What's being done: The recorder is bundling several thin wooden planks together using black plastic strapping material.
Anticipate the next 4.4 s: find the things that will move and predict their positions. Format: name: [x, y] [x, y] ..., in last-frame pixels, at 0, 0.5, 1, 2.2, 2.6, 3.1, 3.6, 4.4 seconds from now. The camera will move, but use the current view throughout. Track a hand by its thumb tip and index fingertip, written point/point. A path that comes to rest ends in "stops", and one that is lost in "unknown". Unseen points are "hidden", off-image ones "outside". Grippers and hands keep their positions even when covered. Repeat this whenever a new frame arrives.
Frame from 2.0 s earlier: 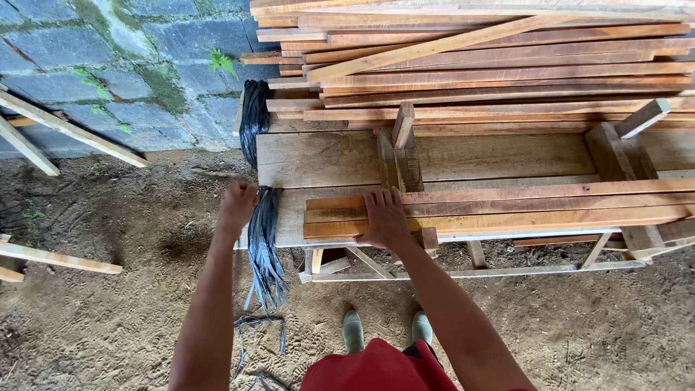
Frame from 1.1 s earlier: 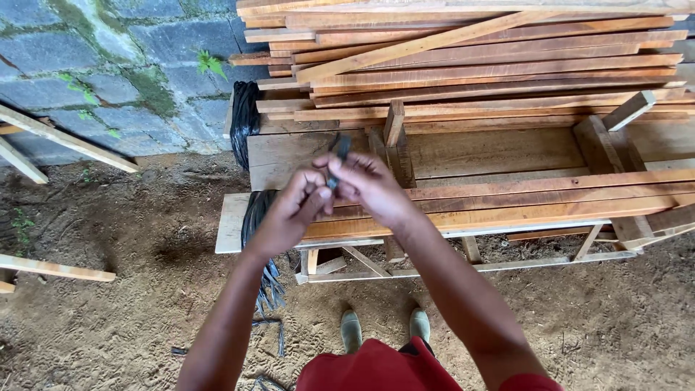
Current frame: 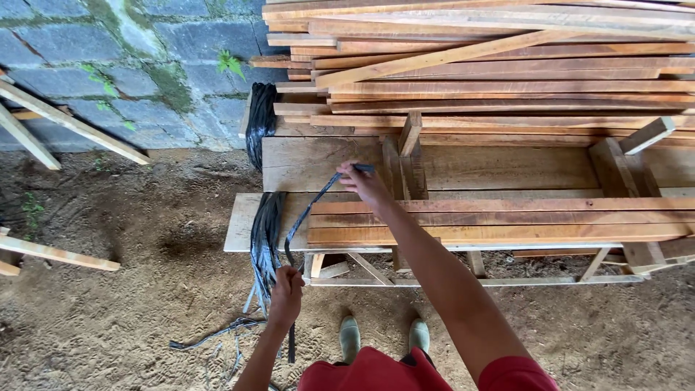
black plastic strap: [301, 219] [326, 200] [394, 197] [395, 218] [394, 205] [392, 193] [396, 195] [399, 210]
left hand: [299, 278]/[296, 273] [317, 257]/[320, 252] [378, 272]/[383, 273] [400, 211]/[407, 205] [400, 201]/[398, 205] [397, 196]/[396, 197] [394, 187]/[397, 193] [385, 193]/[395, 205]
right hand: [348, 167]/[339, 167] [367, 175]/[360, 172] [396, 164]/[400, 173] [390, 183]/[385, 184] [394, 160]/[384, 159] [394, 158]/[391, 149] [396, 182]/[396, 178] [406, 188]/[395, 190]

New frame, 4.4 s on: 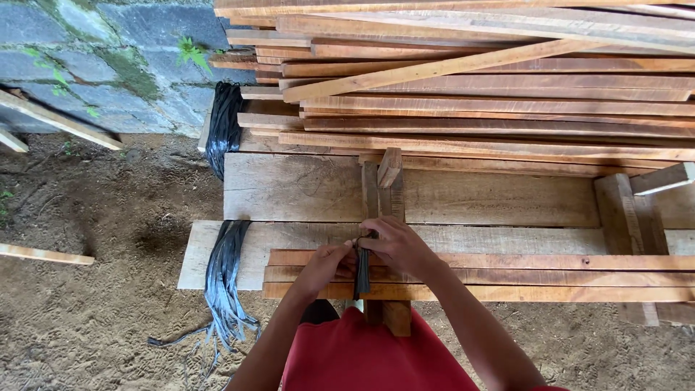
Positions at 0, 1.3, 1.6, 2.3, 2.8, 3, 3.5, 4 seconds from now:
black plastic strap: [362, 266] [354, 249] [350, 254] [356, 261] [354, 258] [354, 252] [355, 253] [351, 267]
left hand: [348, 243]/[359, 255] [344, 240]/[349, 255] [340, 254]/[339, 273] [345, 264]/[351, 275] [327, 273]/[328, 267] [337, 271]/[333, 247] [351, 254]/[356, 243] [331, 252]/[350, 253]
right hand: [370, 242]/[357, 243] [361, 194]/[363, 203] [345, 194]/[348, 213] [332, 213]/[342, 223] [334, 196]/[337, 214] [338, 201]/[338, 212] [356, 204]/[347, 220] [345, 206]/[344, 219]

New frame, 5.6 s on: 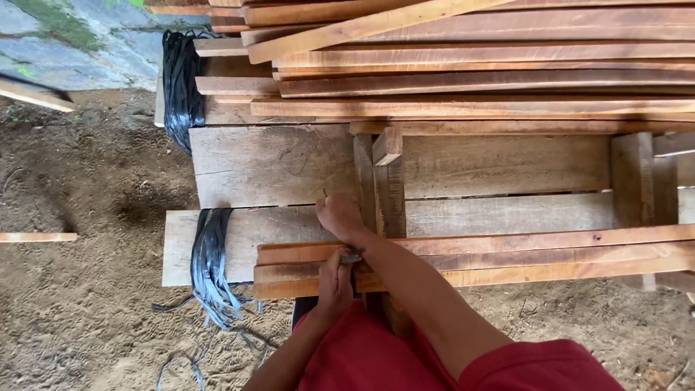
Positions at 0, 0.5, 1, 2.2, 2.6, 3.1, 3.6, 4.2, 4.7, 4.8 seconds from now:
black plastic strap: [352, 258] [350, 257] [350, 242] [342, 241] [342, 246] [343, 237] [347, 243] [359, 240] [362, 246] [360, 250]
left hand: [344, 252]/[360, 261] [341, 253]/[359, 264] [346, 249]/[350, 259] [331, 213]/[341, 218] [319, 234]/[331, 232] [338, 236]/[340, 240] [347, 221]/[347, 238] [351, 222]/[352, 216] [361, 233]/[354, 228] [364, 230]/[358, 227]
right hand: [322, 202]/[330, 213] [322, 200]/[329, 212] [338, 187]/[344, 206] [347, 256]/[352, 245] [347, 258]/[351, 246] [350, 258]/[353, 244] [346, 260]/[355, 281] [360, 255]/[362, 279] [358, 267]/[360, 296] [348, 287]/[347, 295]

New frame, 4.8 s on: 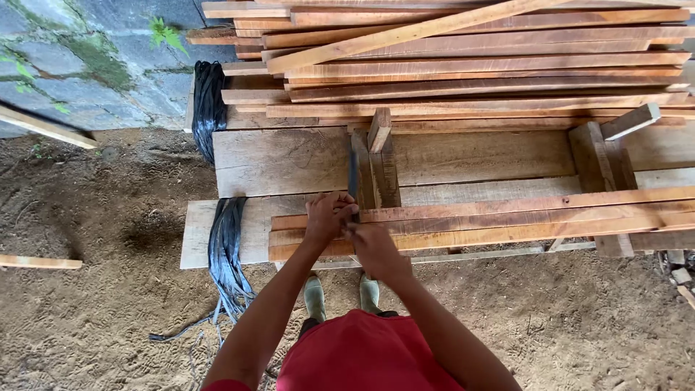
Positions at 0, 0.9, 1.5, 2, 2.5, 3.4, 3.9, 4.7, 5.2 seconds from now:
left hand: [357, 204]/[352, 204] [353, 232]/[354, 207] [349, 236]/[353, 212] [347, 235]/[354, 211] [345, 223]/[350, 210] [345, 205]/[329, 196] [348, 206]/[344, 207] [354, 216]/[347, 207] [350, 217]/[344, 209]
right hand: [345, 237]/[345, 247] [342, 265]/[328, 255] [348, 238]/[360, 238] [354, 239]/[359, 240] [362, 230]/[360, 227] [369, 226]/[361, 223] [365, 217]/[358, 216] [352, 201]/[355, 199] [355, 218]/[357, 210]

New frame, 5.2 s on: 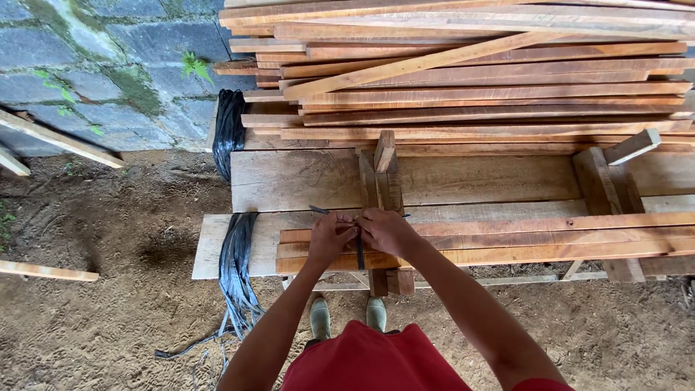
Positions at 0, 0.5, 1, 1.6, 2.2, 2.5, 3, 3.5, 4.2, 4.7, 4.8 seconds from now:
black plastic strap: [359, 234] [357, 230] [357, 225] [359, 219] [339, 188] [335, 166] [337, 179] [276, 218] stops
left hand: [357, 230]/[351, 223] [353, 228]/[349, 226] [359, 232]/[355, 226] [359, 232]/[351, 235] [358, 240]/[349, 249] [355, 237]/[349, 247] [354, 234]/[345, 248] [342, 229]/[330, 233] [329, 221]/[325, 230] [291, 212]/[291, 203] [254, 214]/[254, 212]
right hand: [362, 232]/[364, 224] [359, 228]/[359, 230] [362, 225]/[360, 227] [354, 218]/[355, 218] [341, 204]/[341, 198] [340, 200]/[342, 200] [339, 189]/[348, 187] [347, 209]/[353, 212] [327, 272]/[336, 221] [339, 274]/[339, 224] [340, 274]/[339, 223]

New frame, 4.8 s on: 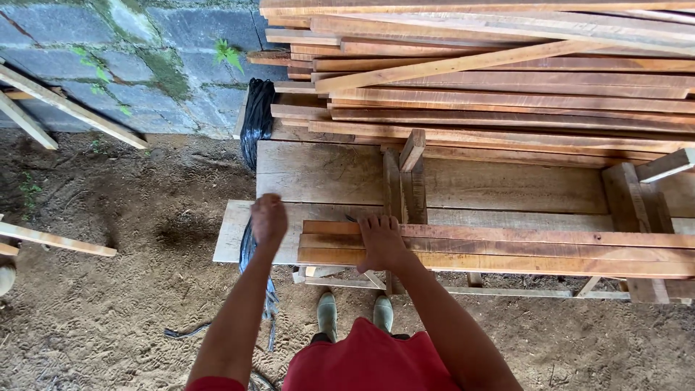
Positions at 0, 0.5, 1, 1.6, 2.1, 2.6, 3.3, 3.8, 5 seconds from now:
black plastic strap: hidden hidden [257, 209] [253, 204] [291, 219] [311, 203] [320, 178] [374, 156] [500, 154]
left hand: [278, 205]/[278, 202] [263, 215]/[257, 218] [258, 205]/[251, 222] [256, 188]/[255, 204] [296, 193]/[297, 197] [276, 225]/[274, 206] [272, 224]/[274, 208] [263, 204]/[262, 202] [432, 158]/[433, 158]
right hand: [361, 271]/[362, 221] [360, 270]/[361, 221] [360, 271]/[360, 222] [358, 274]/[360, 220] [299, 201]/[297, 209] [310, 199]/[304, 209] [330, 174]/[323, 188] [383, 158]/[370, 174] [576, 191]/[576, 179]

